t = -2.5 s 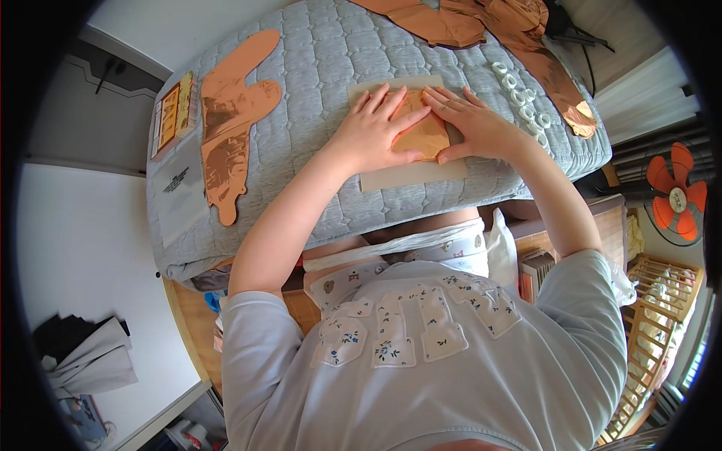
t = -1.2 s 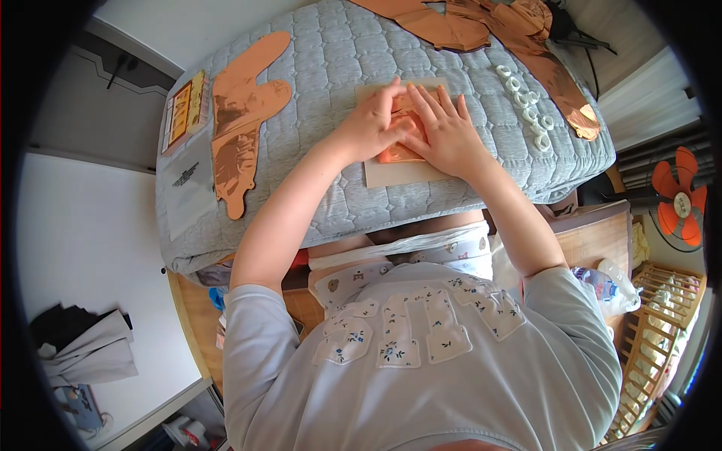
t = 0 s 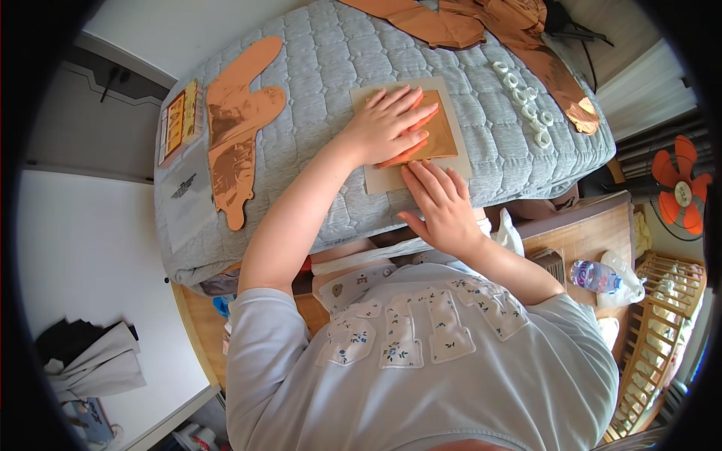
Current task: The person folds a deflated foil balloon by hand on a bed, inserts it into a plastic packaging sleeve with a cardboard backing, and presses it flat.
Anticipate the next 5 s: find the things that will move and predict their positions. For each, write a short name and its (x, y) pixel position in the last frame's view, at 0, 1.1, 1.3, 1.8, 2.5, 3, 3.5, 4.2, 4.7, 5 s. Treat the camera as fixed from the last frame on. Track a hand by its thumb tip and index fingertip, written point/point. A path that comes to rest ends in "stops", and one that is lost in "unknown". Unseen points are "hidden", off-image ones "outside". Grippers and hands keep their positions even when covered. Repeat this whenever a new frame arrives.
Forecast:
left hand: (420, 134)/(435, 106) (423, 140)/(434, 107) (425, 146)/(434, 107) (428, 153)/(435, 106) (428, 155)/(436, 106) (427, 159)/(436, 105) (424, 161)/(437, 107) (420, 154)/(416, 92) (398, 169)/(393, 99) (392, 174)/(379, 89)
right hand: (404, 215)/(407, 172) (378, 215)/(389, 168) (376, 213)/(388, 168) (380, 214)/(392, 169) (414, 205)/(408, 179) (441, 194)/(442, 161) (448, 190)/(443, 161) (385, 125)/(404, 82) (386, 128)/(404, 89) (385, 132)/(402, 91)

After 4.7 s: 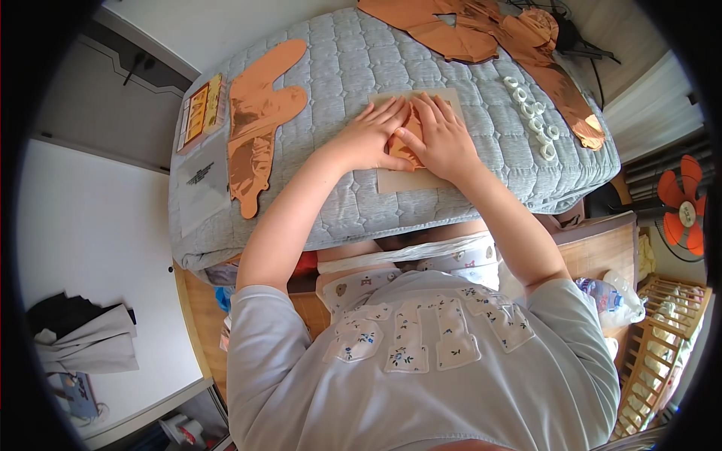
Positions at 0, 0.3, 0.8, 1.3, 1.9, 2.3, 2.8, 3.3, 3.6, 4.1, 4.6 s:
folded copper foil balloon: (420, 138) (421, 137) (418, 134) (415, 131) (418, 133) (416, 133) (416, 131) (414, 119) (417, 100) (420, 93) (420, 90)
cardboard backing sheet: (420, 141) (420, 141) (420, 141) (420, 141) (420, 141) (420, 141) (420, 141) (412, 127) (415, 107) (416, 99) (416, 95)
clear plastic sleeve with warning text: (203, 185) (203, 185) (203, 185) (207, 182) (190, 188) (192, 209) (292, 182) (314, 167) (326, 166) (327, 158) (339, 149)
left hand: (409, 173)/(408, 106) (403, 176)/(396, 96) (328, 160)/(300, 108) (187, 206)/(183, 217) (158, 227)/(158, 222) (225, 213)/(179, 218) (315, 185)/(283, 146) (348, 165)/(342, 136) (374, 161)/(359, 133) (382, 148)/(349, 115) (371, 143)/(358, 119)
right hand: (399, 132)/(418, 98) (399, 136)/(417, 99) (401, 136)/(416, 99) (401, 134)/(413, 99) (407, 133)/(416, 98) (400, 135)/(415, 101) (398, 135)/(415, 102) (396, 123)/(412, 92) (397, 102)/(415, 77) (399, 93)/(419, 68) (400, 89)/(420, 65)

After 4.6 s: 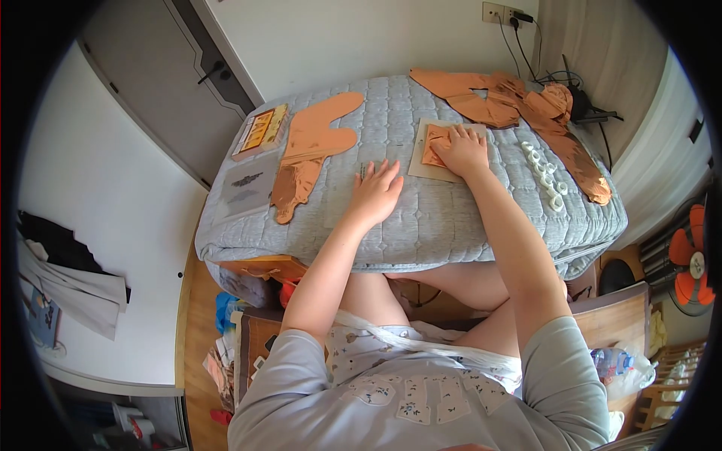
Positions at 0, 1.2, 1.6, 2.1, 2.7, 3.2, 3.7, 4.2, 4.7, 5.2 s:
folded copper foil balloon: (450, 148) (431, 175) (398, 175) (396, 172) (394, 175) (386, 174) (418, 196) (450, 178) stops
cardboard backing sheet: (447, 151) (431, 177) (401, 178) (393, 176) (390, 178) (384, 177) (415, 199) (448, 181) stops
clear plastic sleeve with warning text: (376, 183) (392, 176) (392, 177) (389, 176) (388, 178) (383, 177) (415, 199) (450, 181) stops
left hand: (403, 181)/(396, 162) (422, 175)/(416, 155) (422, 177)/(413, 152) (396, 177)/(397, 146) (404, 185)/(410, 158) unknown
right hand: (434, 144)/(453, 128) (423, 169)/(434, 146) (414, 144)/(414, 129) (425, 192)/(422, 179) (423, 192)/(424, 183) (414, 197)/(411, 186) (466, 226)/(459, 219) (589, 153)/(593, 149) (591, 146)/(591, 149) (528, 222)/(521, 212)

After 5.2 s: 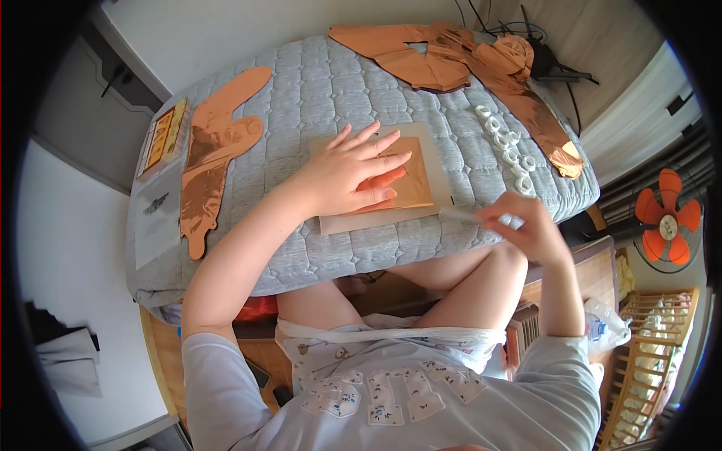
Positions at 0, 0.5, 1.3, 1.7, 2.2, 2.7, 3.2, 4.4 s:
strip of clear tape: (460, 214) (451, 208) hidden hidden (362, 264) hidden hidden (417, 251)
left hand: (389, 197)/(406, 154) (396, 205)/(405, 160) (398, 203)/(403, 157) (388, 189)/(400, 156) (382, 163)/(375, 124) (358, 123)/(360, 97) (399, 187)/(408, 147) (401, 212)/(410, 147)
right hand: (494, 220)/(484, 208) (455, 225)/(450, 216) (448, 201)/(457, 190) (399, 250)/(410, 212) (367, 266)/(381, 213) unknown

